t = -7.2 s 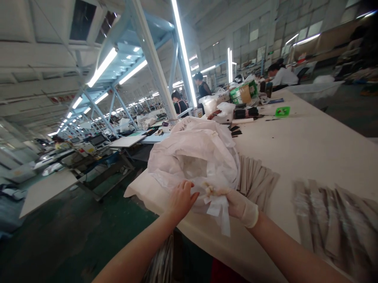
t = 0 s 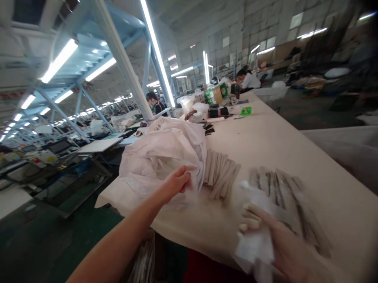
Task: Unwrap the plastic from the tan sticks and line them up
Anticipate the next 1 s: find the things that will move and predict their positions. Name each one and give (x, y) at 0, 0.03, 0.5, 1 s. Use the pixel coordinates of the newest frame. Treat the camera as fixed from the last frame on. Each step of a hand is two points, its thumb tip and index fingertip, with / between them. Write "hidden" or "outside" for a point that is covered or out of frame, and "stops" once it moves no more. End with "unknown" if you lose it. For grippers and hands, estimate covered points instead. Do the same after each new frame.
bunch of translucent plastic wrappers: (255, 230) (249, 227) (287, 250) outside
left hand: (190, 174)/(195, 172) (197, 179)/(202, 175) (271, 208)/(272, 191) (234, 179)/(230, 175)
right hand: (243, 206)/(244, 214) (243, 206)/(244, 214) (276, 247)/(270, 248) outside

